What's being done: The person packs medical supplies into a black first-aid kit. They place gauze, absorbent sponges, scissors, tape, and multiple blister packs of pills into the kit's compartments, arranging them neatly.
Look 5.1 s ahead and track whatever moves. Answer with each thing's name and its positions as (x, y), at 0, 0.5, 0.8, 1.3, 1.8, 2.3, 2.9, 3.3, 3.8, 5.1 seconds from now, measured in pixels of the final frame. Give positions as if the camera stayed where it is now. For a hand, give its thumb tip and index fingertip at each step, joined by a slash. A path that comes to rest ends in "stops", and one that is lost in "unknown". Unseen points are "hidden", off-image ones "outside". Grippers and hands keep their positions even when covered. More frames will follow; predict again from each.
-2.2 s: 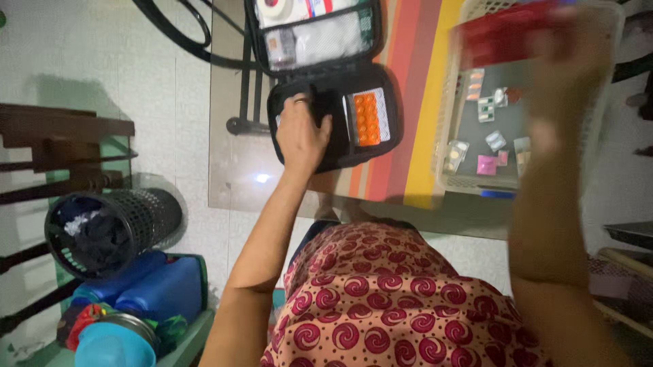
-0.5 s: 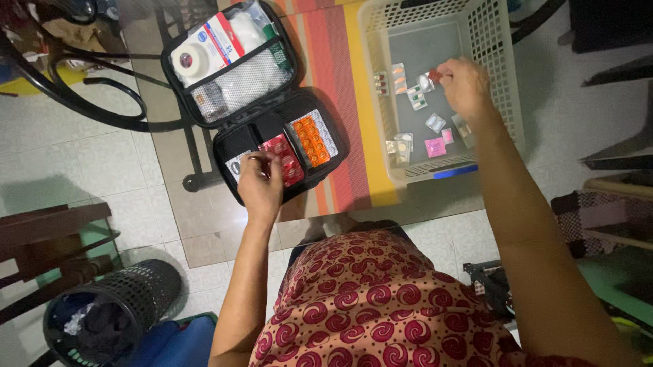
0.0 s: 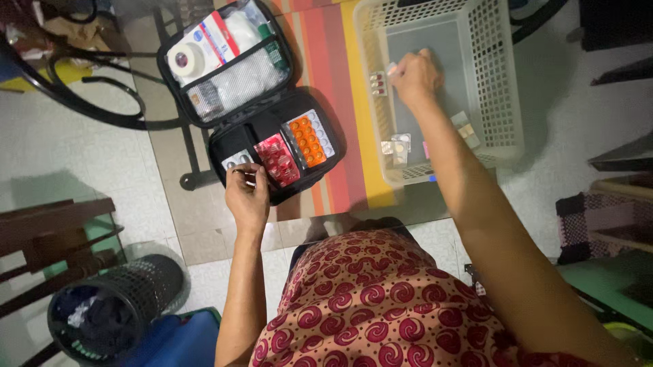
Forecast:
peach tablet blister pack: (393, 69) (392, 68) (391, 73) (390, 83) (233, 148) (245, 150) (231, 179) (229, 178) hidden (234, 175)
red capsule blister pack: (377, 84) (377, 84) (384, 86) (383, 96) (234, 158) (222, 166) (223, 162) (222, 163) hidden (226, 163)
beige tablet blister strip: (465, 129) (465, 129) (465, 129) (465, 129) (465, 129) (465, 129) (465, 129) (465, 129) hidden (259, 153)
left hand: (260, 169)/(258, 171) (248, 174)/(246, 175) (233, 172)/(230, 174) (229, 172)/(227, 173) (206, 187)/(193, 179) (217, 179)/(210, 168) (219, 176)/(211, 159) (215, 172)/(210, 160) (244, 163)/(241, 151) (305, 193)/(282, 171)
right hand: (392, 77)/(401, 69) (391, 79)/(395, 60) (382, 100)/(381, 78) (388, 93)/(392, 70) (236, 155)/(235, 137) (243, 155)/(254, 153) (243, 181)/(244, 172) (234, 181)/(237, 170) (456, 134)/(460, 130) (270, 150)/(275, 141)

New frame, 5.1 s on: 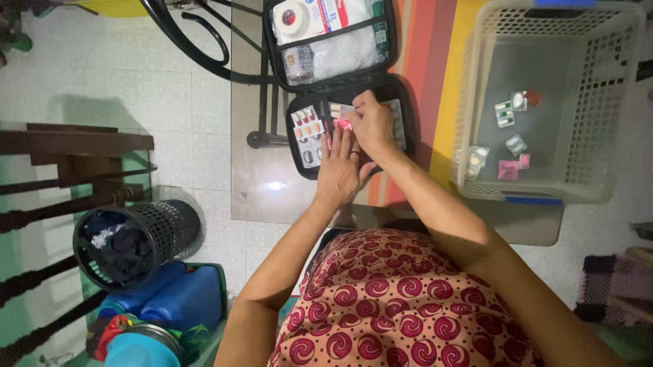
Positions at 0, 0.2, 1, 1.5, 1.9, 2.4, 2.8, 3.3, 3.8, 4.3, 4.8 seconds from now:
green capsule blister pack: (504, 114) (504, 114) (504, 114) (504, 114) (503, 108) (502, 102) (418, 69) (360, 93) (378, 102) (375, 91) (380, 93)
single-pill silver blister: (519, 101) (519, 101) (519, 101) (519, 101) (521, 102) (522, 103) (506, 109) (498, 113) (433, 101) (409, 103) (388, 105)
small orange-backed blister: (533, 98) (533, 98) (529, 97) (527, 96) (528, 95) (530, 94) (511, 107) (510, 105) (451, 98) hidden hidden
left hand: (374, 163)/(354, 136) (376, 166)/(357, 138) (371, 154)/(362, 132) (481, 127)/(488, 117) (497, 112)/(494, 96) (492, 92)/(493, 83) (429, 78)/(413, 64) (361, 98)/(352, 85) (370, 102)/(370, 92) (363, 101)/(365, 91) (381, 119)/(377, 113)
right hand: (350, 111)/(358, 103) (344, 105)/(352, 98) (504, 81)/(501, 72) (528, 99)/(530, 86) (509, 101)/(511, 84) (515, 103)/(515, 94) (495, 120)/(508, 106) (497, 121)/(512, 103) (437, 108)/(441, 100) (384, 111)/(375, 108) (395, 129)/(393, 122)

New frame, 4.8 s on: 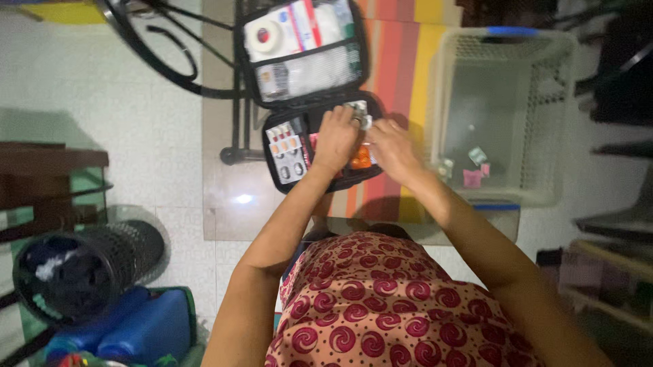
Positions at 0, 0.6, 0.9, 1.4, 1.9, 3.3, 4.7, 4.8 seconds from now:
small silver-blue blister pack: (477, 155) (477, 155) (477, 155) (474, 148) (483, 133) (375, 148) (375, 148) hidden
cream round-tablet blister pack: (443, 169) (443, 169) (441, 159) (437, 140) (432, 118) (299, 157) (321, 174) (322, 176)
silver foil blister pack: (442, 161) (442, 161) (442, 152) (441, 135) (440, 113) (312, 149) (334, 166) (335, 167)
left hand: (359, 133)/(355, 128) (397, 134)/(403, 123) (462, 155)/(465, 150) (447, 159)/(450, 150) (428, 124)/(431, 114) (300, 150)/(297, 137) (321, 169)/(321, 158) (324, 170)/(324, 158)
right hand: (373, 144)/(372, 137) (460, 143)/(465, 124) (475, 157)/(493, 138) (473, 149)/(481, 138) (483, 134)/(487, 130) (498, 164)/(509, 156) (395, 166)/(391, 151) (347, 172)/(346, 148)

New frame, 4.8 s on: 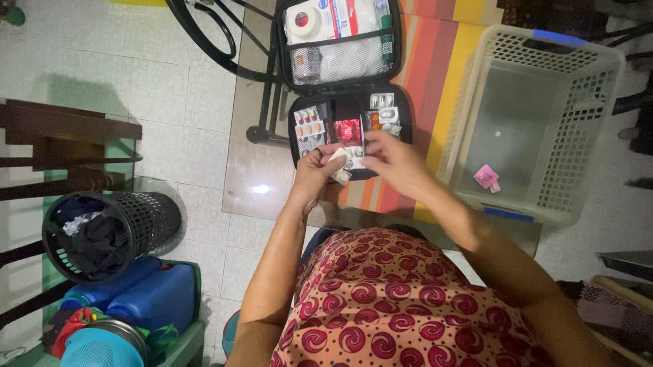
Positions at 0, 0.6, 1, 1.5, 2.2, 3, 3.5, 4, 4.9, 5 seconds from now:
cream round-tablet blister pack: (340, 165) (293, 160) (308, 153) (352, 125) (355, 125) (347, 113) stops
silver foil blister pack: (354, 157) (347, 108) (345, 110) (346, 109) (346, 109) hidden hidden hidden hidden hidden
small pink pill blister: (495, 187) (495, 187) (495, 187) (495, 187) (495, 187) (495, 187) (495, 187) (500, 182) (510, 174) (512, 173)
left hand: (343, 159)/(344, 148) (290, 154)/(287, 148) (299, 150)/(296, 146) (331, 136)/(330, 129) (342, 136)/(343, 132) (355, 165)/(350, 153) (354, 166)/(348, 153) (399, 159)/(400, 146) (500, 184)/(500, 183) (500, 170)/(503, 170)
right hand: (366, 162)/(367, 140) (353, 108)/(355, 97) (353, 107)/(356, 98) (365, 129)/(363, 120) (366, 128)/(367, 113) (356, 118)/(357, 118) (360, 131)/(357, 122) (505, 152)/(514, 148) (498, 179)/(508, 172) (503, 171)/(513, 169)

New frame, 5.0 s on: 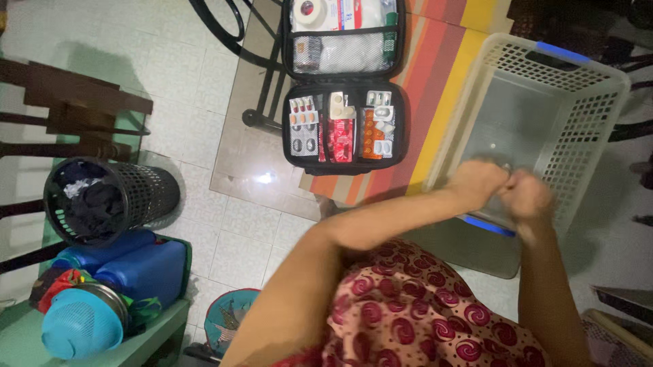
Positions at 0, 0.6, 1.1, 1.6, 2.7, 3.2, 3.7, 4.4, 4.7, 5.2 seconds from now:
small orange-backed blister: (386, 127) (386, 127) (386, 127) hidden (383, 118) (383, 107) (383, 108) (380, 109) (384, 113) (378, 122)
small pink pill blister: (507, 186) (311, 125) (306, 125) hidden (307, 121) stops
left hand: (495, 180)/(498, 181) (307, 147)/(301, 140) (310, 151)/(309, 142) (341, 144)/(345, 127) (375, 117)/(379, 112) (372, 115)/(374, 111) (371, 116)/(370, 110) (372, 114)/(371, 110) (373, 124)/(375, 116) (397, 176)/(389, 146)
right hand: (499, 183)/(510, 182) (315, 126)/(318, 123) (316, 134)/(312, 129) (400, 132)/(391, 117) (394, 118)/(390, 118) (398, 106)/(395, 100) (398, 108)/(396, 102) (399, 107)/(397, 103) (400, 119)/(399, 110) (385, 126)/(386, 122)

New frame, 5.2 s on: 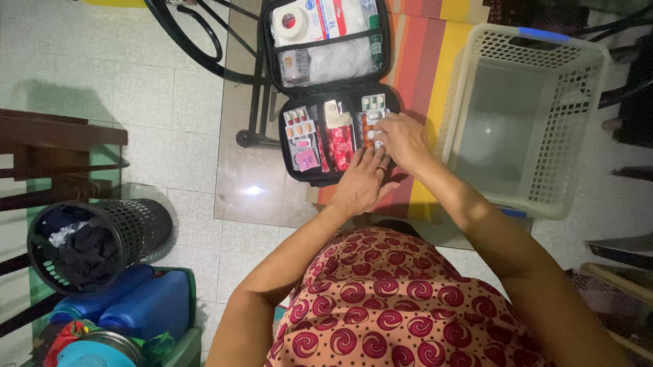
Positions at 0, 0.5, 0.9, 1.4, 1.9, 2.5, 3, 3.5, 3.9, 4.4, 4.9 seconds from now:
cream round-tablet blister pack: (336, 114) (336, 114) (336, 114) (336, 114) (359, 102) (375, 105) (340, 111) (337, 112) (345, 109) stops
left hand: (397, 183)/(384, 153) (394, 187)/(387, 160) (295, 143)/(285, 120) (280, 135)/(277, 116) (319, 132)/(322, 122) (359, 143)/(347, 121) (367, 171)/(350, 148) (368, 172)/(351, 148) (368, 173)/(351, 148) (350, 151)/(342, 133) (348, 137)/(336, 118)
right hand: (377, 135)/(378, 130) (383, 128)/(377, 114) (387, 124)/(378, 104) (357, 128)/(348, 112) (363, 115)/(366, 99) (377, 119)/(380, 101) (355, 127)/(350, 118) (357, 131)/(347, 110) (359, 131)/(357, 123) (357, 131)/(349, 111) (352, 130)/(344, 111)

